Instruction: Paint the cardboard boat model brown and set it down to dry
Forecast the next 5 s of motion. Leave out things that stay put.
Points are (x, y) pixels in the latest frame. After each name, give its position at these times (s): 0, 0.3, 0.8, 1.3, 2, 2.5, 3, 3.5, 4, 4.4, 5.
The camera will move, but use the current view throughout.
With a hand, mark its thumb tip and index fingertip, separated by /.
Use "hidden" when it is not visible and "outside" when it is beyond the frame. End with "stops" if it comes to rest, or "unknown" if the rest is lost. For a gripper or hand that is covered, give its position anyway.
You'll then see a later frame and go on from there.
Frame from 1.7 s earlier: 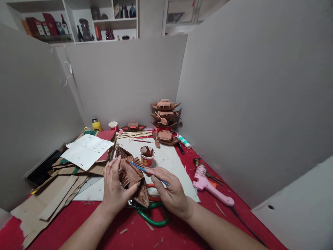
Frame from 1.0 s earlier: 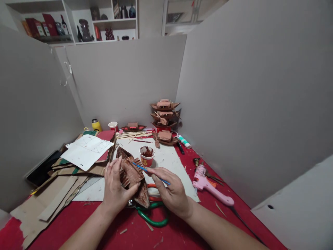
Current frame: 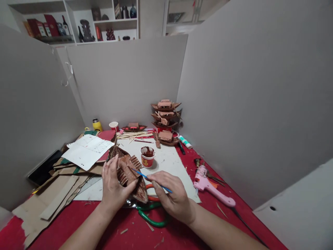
blue paintbrush: (150, 180) (153, 176) (146, 182) (148, 177) (146, 180) (149, 176) (166, 162) (157, 150) (155, 145) (151, 150) (158, 147)
right hand: (154, 184)/(146, 178) (155, 180)/(148, 176) (151, 186)/(143, 180) (152, 181)/(144, 177) (151, 186)/(143, 180) (153, 183)/(145, 177) (168, 164)/(162, 161) (155, 150)/(153, 153) (152, 144)/(151, 149) (145, 151)/(146, 156) (157, 145)/(156, 150)

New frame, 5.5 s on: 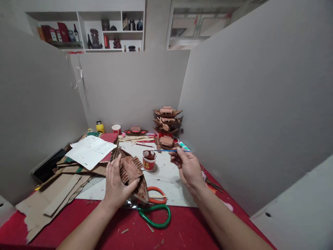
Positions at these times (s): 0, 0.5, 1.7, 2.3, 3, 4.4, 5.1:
blue paintbrush: (168, 151) (156, 160) (158, 166) (155, 166) (149, 173) (156, 169) (157, 175)
right hand: (177, 146)/(171, 151) (162, 156)/(159, 159) (162, 163)/(157, 165) (161, 165)/(154, 166) (156, 175)/(149, 173) (162, 167)/(156, 170) (162, 171)/(156, 173)

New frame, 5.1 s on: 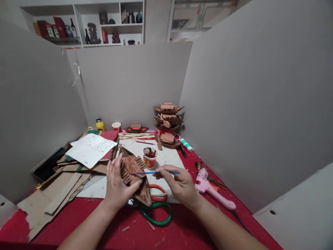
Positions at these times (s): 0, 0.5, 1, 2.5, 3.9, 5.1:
brown cardboard boat model: (134, 175) (134, 175) (134, 175) (133, 174) (148, 174) (143, 181)
blue paintbrush: (157, 173) (157, 169) (163, 164) (153, 165) (170, 166) (162, 172)
left hand: (136, 177)/(122, 155) (136, 177)/(122, 155) (137, 178)/(122, 155) (136, 175)/(116, 154) (119, 165)/(117, 144) (119, 169)/(129, 157)
right hand: (162, 169)/(156, 171) (162, 168)/(156, 169) (166, 165)/(161, 164) (148, 177)/(148, 167) (155, 169)/(158, 163) (150, 177)/(151, 170)

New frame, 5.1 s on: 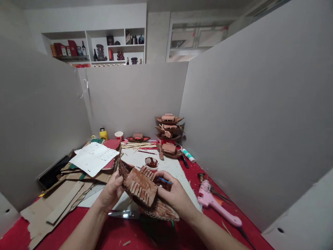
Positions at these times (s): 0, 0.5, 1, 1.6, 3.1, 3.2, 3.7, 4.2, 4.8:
brown cardboard boat model: (145, 190) (134, 184) (135, 185) (136, 186) (137, 187) stops
blue paintbrush: (163, 182) (180, 166) (169, 179) (169, 180) (169, 179) (168, 180) (170, 176) stops
left hand: (122, 177)/(131, 166) (113, 166)/(120, 163) (114, 167)/(120, 164) (116, 168)/(121, 165) (119, 169)/(125, 166) stops
right hand: (152, 186)/(153, 180) (186, 165)/(177, 164) (181, 171)/(170, 177) (180, 169)/(173, 177) (179, 167)/(174, 176) (178, 166)/(173, 176) (178, 164)/(174, 173) stops

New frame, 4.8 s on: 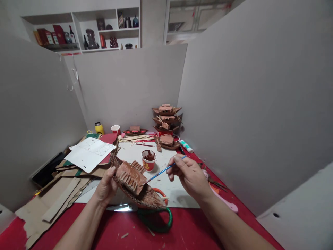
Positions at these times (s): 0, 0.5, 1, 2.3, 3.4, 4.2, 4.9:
brown cardboard boat model: (135, 183) (135, 184) (135, 185) (140, 192) (144, 196) stops
blue paintbrush: (164, 170) (167, 169) (167, 167) (159, 165) (160, 167) (157, 173) (156, 173)
left hand: (116, 166)/(122, 163) (115, 166)/(122, 163) (115, 168)/(123, 163) (120, 172)/(128, 166) (125, 179)/(133, 170) stops
right hand: (173, 158)/(168, 167) (177, 155)/(172, 164) (177, 156)/(171, 164) (168, 164)/(161, 166) (168, 161)/(164, 170) stops

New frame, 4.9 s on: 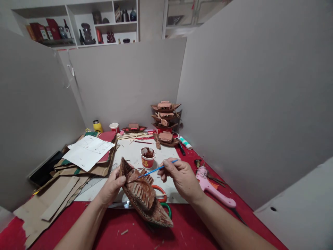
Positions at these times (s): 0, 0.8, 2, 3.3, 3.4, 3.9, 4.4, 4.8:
brown cardboard boat model: (143, 194) (143, 194) (143, 194) (143, 194) (143, 194) (140, 192) (136, 189) (135, 188)
blue paintbrush: (155, 170) (159, 166) (154, 171) (158, 164) (155, 170) (168, 151) (153, 152) (154, 151)
left hand: (125, 177)/(133, 168) (125, 178)/(132, 168) (126, 177)/(133, 168) (125, 177)/(133, 168) (126, 177)/(133, 168) (123, 174)/(131, 166) (120, 171)/(128, 163) (119, 170)/(126, 163)
right hand: (164, 159)/(161, 168) (164, 158)/(162, 166) (164, 159)/(161, 167) (165, 157)/(163, 164) (164, 159)/(162, 166) (174, 147)/(170, 150) (150, 152)/(151, 157) (151, 149)/(151, 154)

